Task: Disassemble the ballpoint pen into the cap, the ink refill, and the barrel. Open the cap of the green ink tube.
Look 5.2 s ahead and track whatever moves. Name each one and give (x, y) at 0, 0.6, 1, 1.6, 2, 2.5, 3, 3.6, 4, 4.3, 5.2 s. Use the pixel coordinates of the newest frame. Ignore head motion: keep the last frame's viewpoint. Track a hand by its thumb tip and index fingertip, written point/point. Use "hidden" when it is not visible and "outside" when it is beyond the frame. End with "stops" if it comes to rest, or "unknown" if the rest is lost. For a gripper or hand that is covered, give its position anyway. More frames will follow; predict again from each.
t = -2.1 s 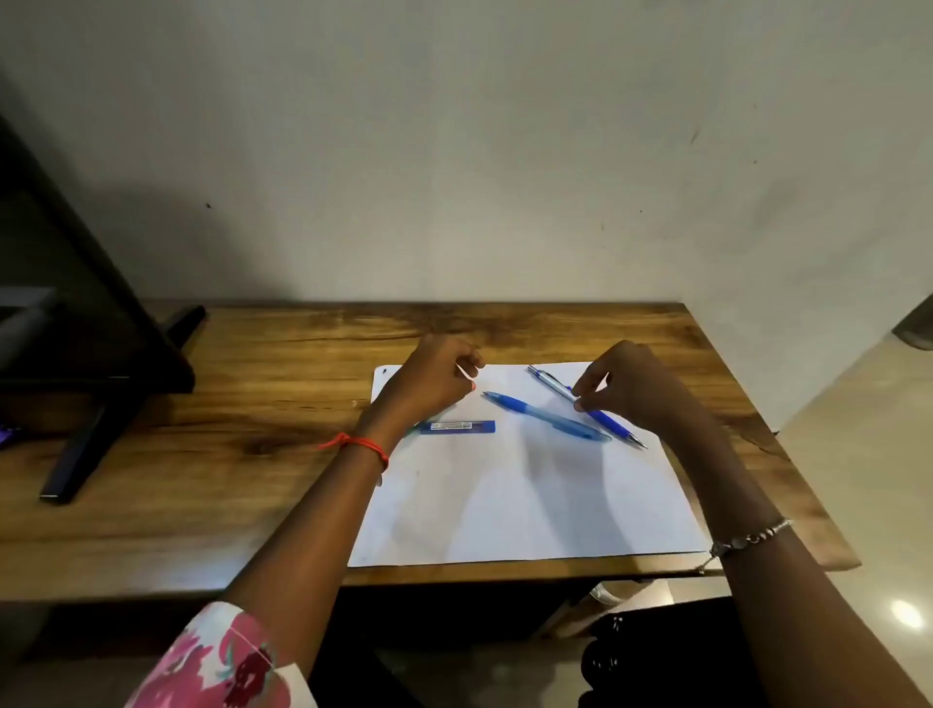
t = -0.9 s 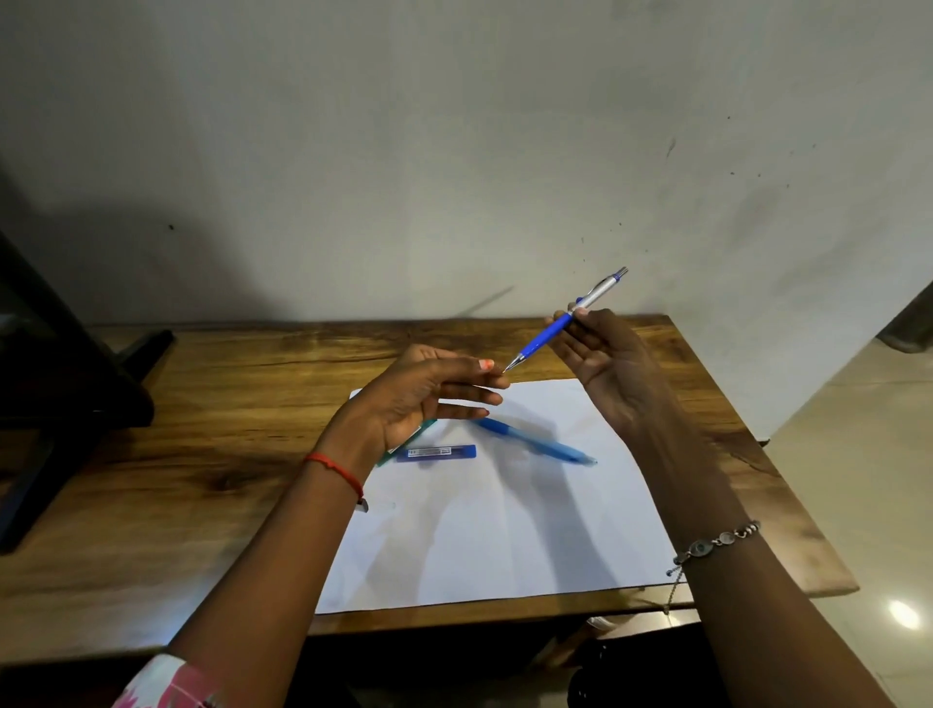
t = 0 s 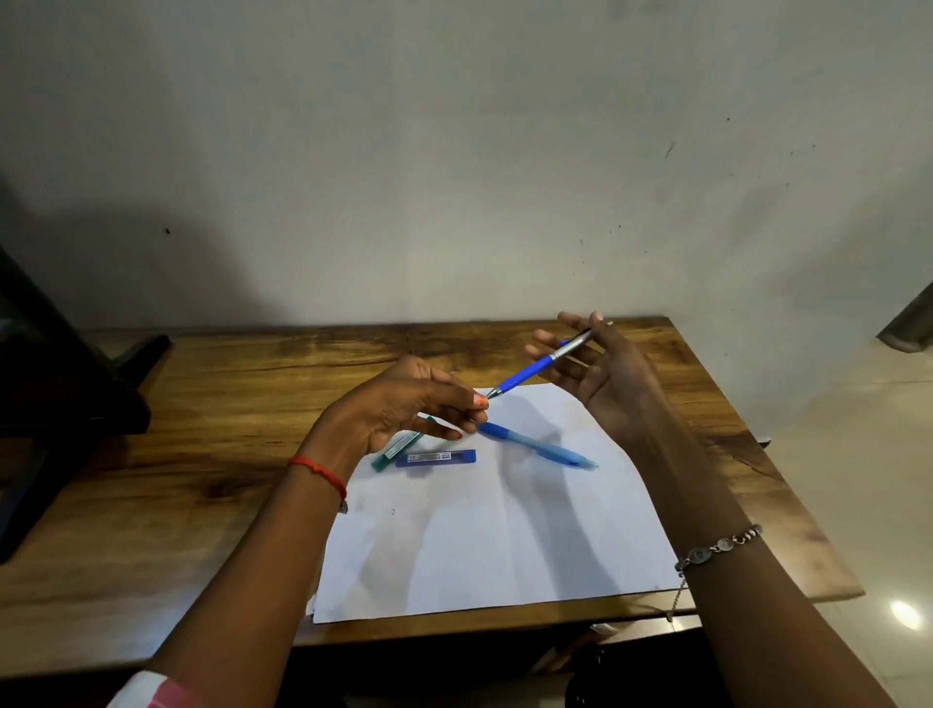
blue and silver mechanical pencil: (548, 361) (471, 397) (465, 395) (459, 400) (459, 405) (463, 409) (524, 375) (537, 391) (497, 490) (487, 503) (487, 498)
silver metal pencil cap: (608, 323) (524, 337) (527, 345) (560, 376) (563, 380) (590, 385) (611, 388) (591, 422) (576, 446) (564, 467) (537, 490)
small pencil eraser plug: hidden hidden hidden (522, 350) (526, 358) (558, 349) hidden hidden hidden hidden hidden
left hand: (483, 402)/(488, 412) (489, 379)/(496, 392) (487, 381)/(495, 395) (480, 389)/(486, 401) (484, 392)/(489, 406) (488, 394)/(493, 409) (521, 383)/(517, 376) (533, 404)/(531, 392) (531, 499)/(514, 482) (517, 510)/(502, 493) (490, 456)/(478, 455)
right hand: (589, 309)/(554, 320) (506, 329)/(479, 340) (529, 335)/(517, 338) (540, 357)/(527, 355) (527, 355)/(522, 361) (562, 347)/(556, 353) (587, 373)/(575, 377) (583, 394)/(572, 390) (574, 421)/(561, 416) (555, 482)/(537, 485) (557, 474)/(533, 473)

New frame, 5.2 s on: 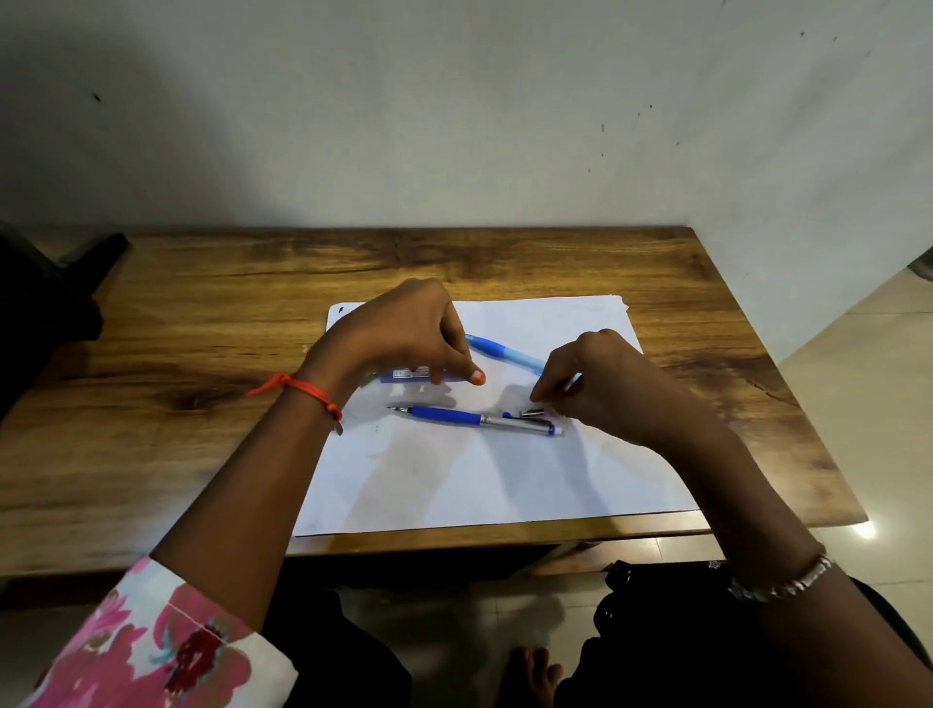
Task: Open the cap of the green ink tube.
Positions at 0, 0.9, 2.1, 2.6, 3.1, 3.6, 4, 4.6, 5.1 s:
green lead refill tube: (366, 375) (366, 375) (382, 359) (387, 357) (399, 343) (417, 307) (429, 265) (424, 271) (415, 278)
small green tube cap: hidden hidden (421, 335) (422, 335) (437, 319) (460, 271) (489, 240) (489, 242) (515, 249)
left hand: (483, 375)/(470, 373) (435, 334)/(438, 336) (413, 342)/(416, 338) (414, 343)/(405, 335) (431, 332)/(422, 330) (450, 286)/(458, 291) (445, 258)/(468, 294) (445, 266)/(465, 294) (434, 276)/(457, 298)
right hand: (555, 395)/(529, 394) (485, 345)/(475, 335) (454, 380)/(452, 356) (451, 375)/(455, 352) (452, 335)/(458, 328) (471, 264)/(462, 280) (494, 240)/(484, 255) (495, 239)/(482, 248) (526, 253)/(506, 260)

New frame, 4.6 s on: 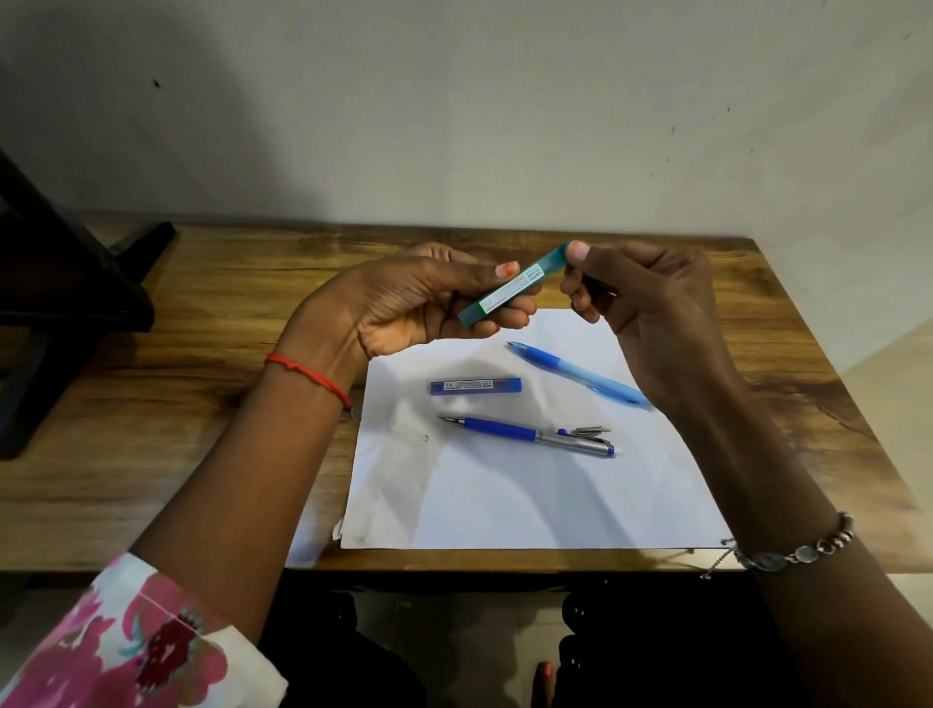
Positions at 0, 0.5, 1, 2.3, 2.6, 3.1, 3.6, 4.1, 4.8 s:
green lead refill tube: (512, 288) (503, 295) (496, 295) (485, 310) (488, 317) (490, 318) (480, 299) (498, 307) (495, 311)
small green tube cap: (563, 253) (588, 260) (582, 312) (582, 336) (604, 331) hidden hidden hidden hidden
thin pencil lead: hidden hidden hidden hidden hidden (546, 298) (625, 252) (555, 294) (560, 284)
left hand: (511, 276)/(537, 309) (503, 287)/(527, 313) (501, 277)/(518, 304) (502, 292)/(506, 313) (498, 301)/(510, 318) (497, 305)/(511, 321) (484, 286)/(509, 309) (495, 296)/(512, 301) (497, 303)/(520, 323)
right hand: (568, 249)/(557, 259) (598, 265)/(577, 273) (552, 286)/(541, 291) (540, 312)/(528, 317) (542, 312)/(540, 320) (552, 285)/(550, 296) (632, 244)/(626, 273) (570, 268)/(571, 289) (612, 280)/(596, 253)

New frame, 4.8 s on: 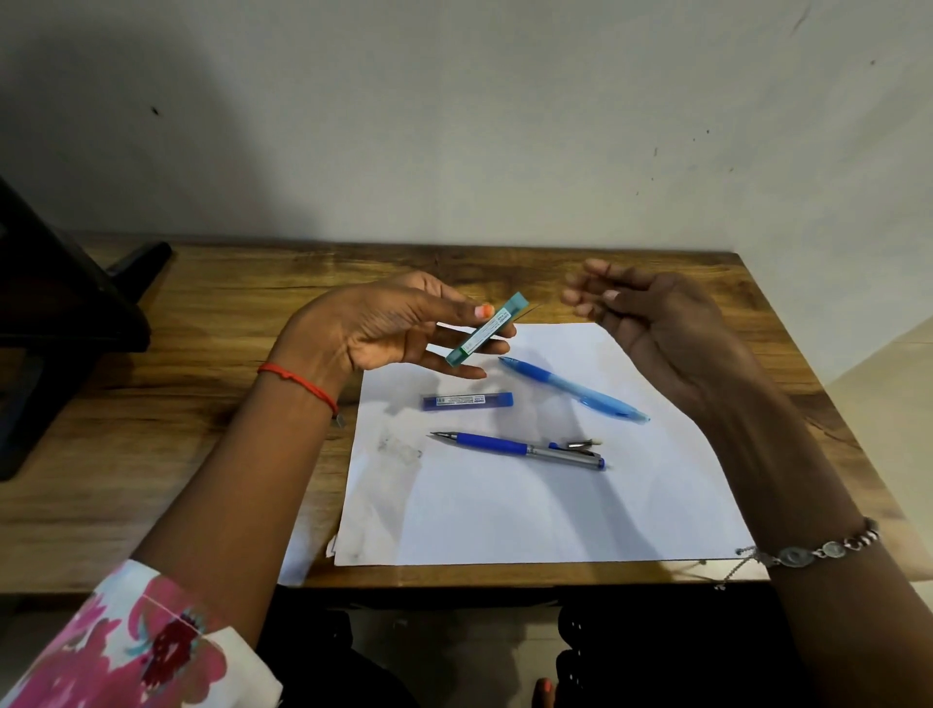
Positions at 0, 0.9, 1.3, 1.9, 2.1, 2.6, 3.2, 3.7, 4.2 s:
green lead refill tube: (488, 328) (493, 327) (499, 334) (502, 333) (499, 332) (497, 339) (491, 334) (455, 365) (452, 373)
small green tube cap: hidden (581, 274) (552, 297) (547, 303) (547, 305) (542, 319) (535, 318) (493, 358) (490, 373)
thin pencil lead: (551, 301) (549, 301) (547, 313) hidden hidden hidden hidden hidden (508, 322)
left hand: (490, 321)/(512, 340) (495, 318)/(515, 337) (501, 324)/(521, 342) (503, 324)/(521, 342) (502, 325)/(519, 343) (501, 327)/(516, 342) (496, 320)/(507, 336) (456, 298)/(460, 301) (496, 331)/(507, 334)
right hand: (601, 296)/(585, 271) (594, 277)/(571, 259) (553, 303)/(552, 272) (548, 299)/(544, 270) (547, 297)/(544, 272) (542, 309)/(536, 294) (522, 328)/(518, 290) (484, 361)/(478, 336) (519, 322)/(512, 311)

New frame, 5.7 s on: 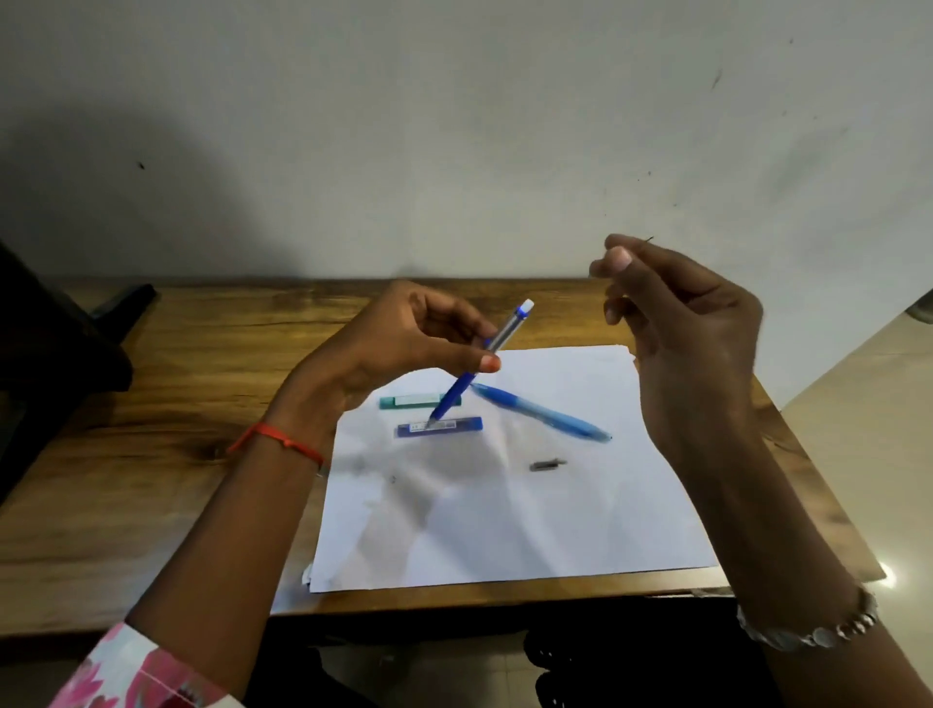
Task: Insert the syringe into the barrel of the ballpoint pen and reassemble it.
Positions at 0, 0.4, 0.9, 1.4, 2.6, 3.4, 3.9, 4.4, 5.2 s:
blue and silver mechanical pencil: (483, 359) (488, 362) (490, 358) (487, 357) (482, 362) (483, 365) (483, 370) (484, 372) (480, 383)
small pencil eraser plug: (560, 461) (560, 461) (560, 461) (560, 461) (560, 461) (560, 459) (540, 374) (522, 323) (531, 336)
thin pencil lead: (627, 254) (578, 269) (558, 296) (548, 303) hidden hidden hidden hidden hidden
left hand: (493, 373)/(497, 346) (496, 390)/(495, 352) (493, 395)/(495, 354) (486, 392)/(489, 356) (491, 398)/(489, 359) (489, 393)/(488, 363) (493, 403)/(489, 367) (493, 398)/(492, 368) (500, 401)/(495, 374)
right hand: (610, 257)/(606, 242) (583, 252)/(589, 228) (572, 274)/(580, 258) (559, 281)/(573, 259) (549, 305)/(549, 282) (568, 447)/(556, 447) (546, 390)/(547, 376) (528, 336)/(534, 306) (541, 337)/(534, 313)

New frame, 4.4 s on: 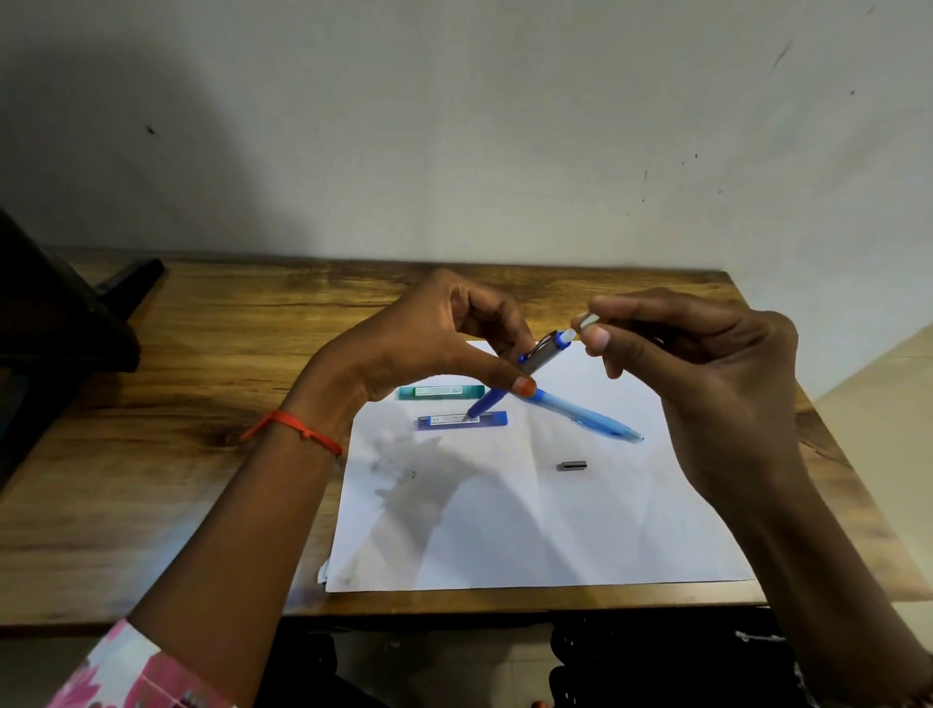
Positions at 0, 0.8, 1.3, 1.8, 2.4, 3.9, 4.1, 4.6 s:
blue and silver mechanical pencil: (519, 371) (512, 381) (520, 375) (517, 377) (513, 380) (507, 385) stops
silver metal pencil cap: (571, 466) (571, 466) (571, 466) (573, 469) (614, 318) (594, 331) (594, 332) (576, 334)
small pencil eraser plug: (586, 323) (586, 336) (583, 327) (581, 326) (579, 334) (575, 338) (573, 339) hidden
right hand: (577, 334)/(587, 301) (586, 335)/(581, 308) (584, 335)/(587, 282) (570, 460)/(560, 452) (616, 316)/(596, 290) (603, 327)/(598, 304) (606, 322)/(596, 293) (593, 326)/(578, 293)

